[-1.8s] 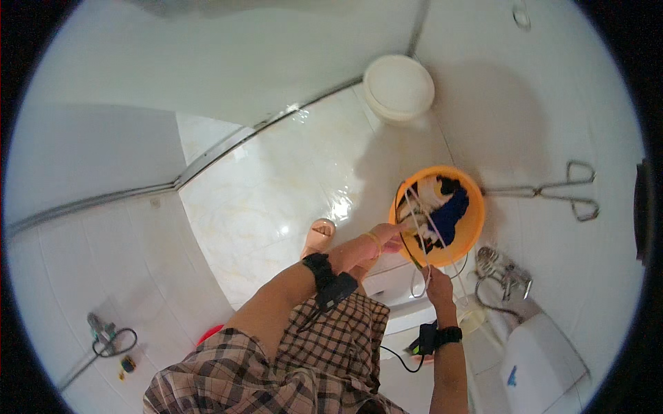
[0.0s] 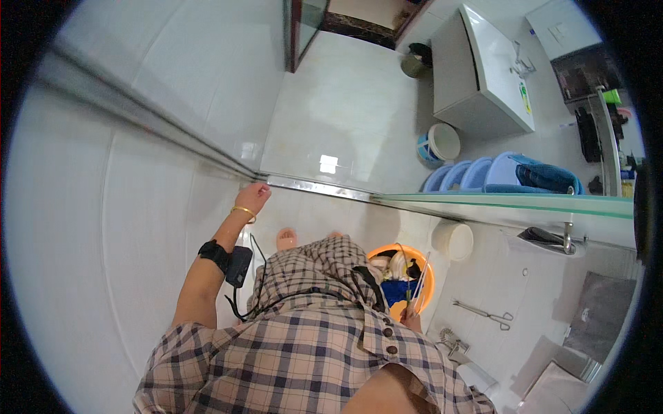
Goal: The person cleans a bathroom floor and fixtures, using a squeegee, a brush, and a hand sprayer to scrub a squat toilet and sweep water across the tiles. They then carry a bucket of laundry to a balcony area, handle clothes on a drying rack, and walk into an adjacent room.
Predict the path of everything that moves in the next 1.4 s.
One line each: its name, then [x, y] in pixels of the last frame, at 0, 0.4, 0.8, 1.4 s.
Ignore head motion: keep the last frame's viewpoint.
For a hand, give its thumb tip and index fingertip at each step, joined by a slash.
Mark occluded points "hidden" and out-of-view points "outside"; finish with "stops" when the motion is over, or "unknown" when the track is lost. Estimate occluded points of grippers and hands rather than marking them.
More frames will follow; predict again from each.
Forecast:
orange laundry bucket: [400, 280] [408, 289] [409, 287] [387, 212]
bunch of clothes hangers: [413, 283] [412, 289] [410, 287] [397, 208]
left hand: [268, 194]/[265, 192] [299, 187]/[293, 184] [286, 150]/[281, 149] [316, 112]/[315, 111]
right hand: [409, 303]/[402, 315] [410, 304]/[404, 316] [397, 312]/[394, 319] [389, 230]/[390, 226]

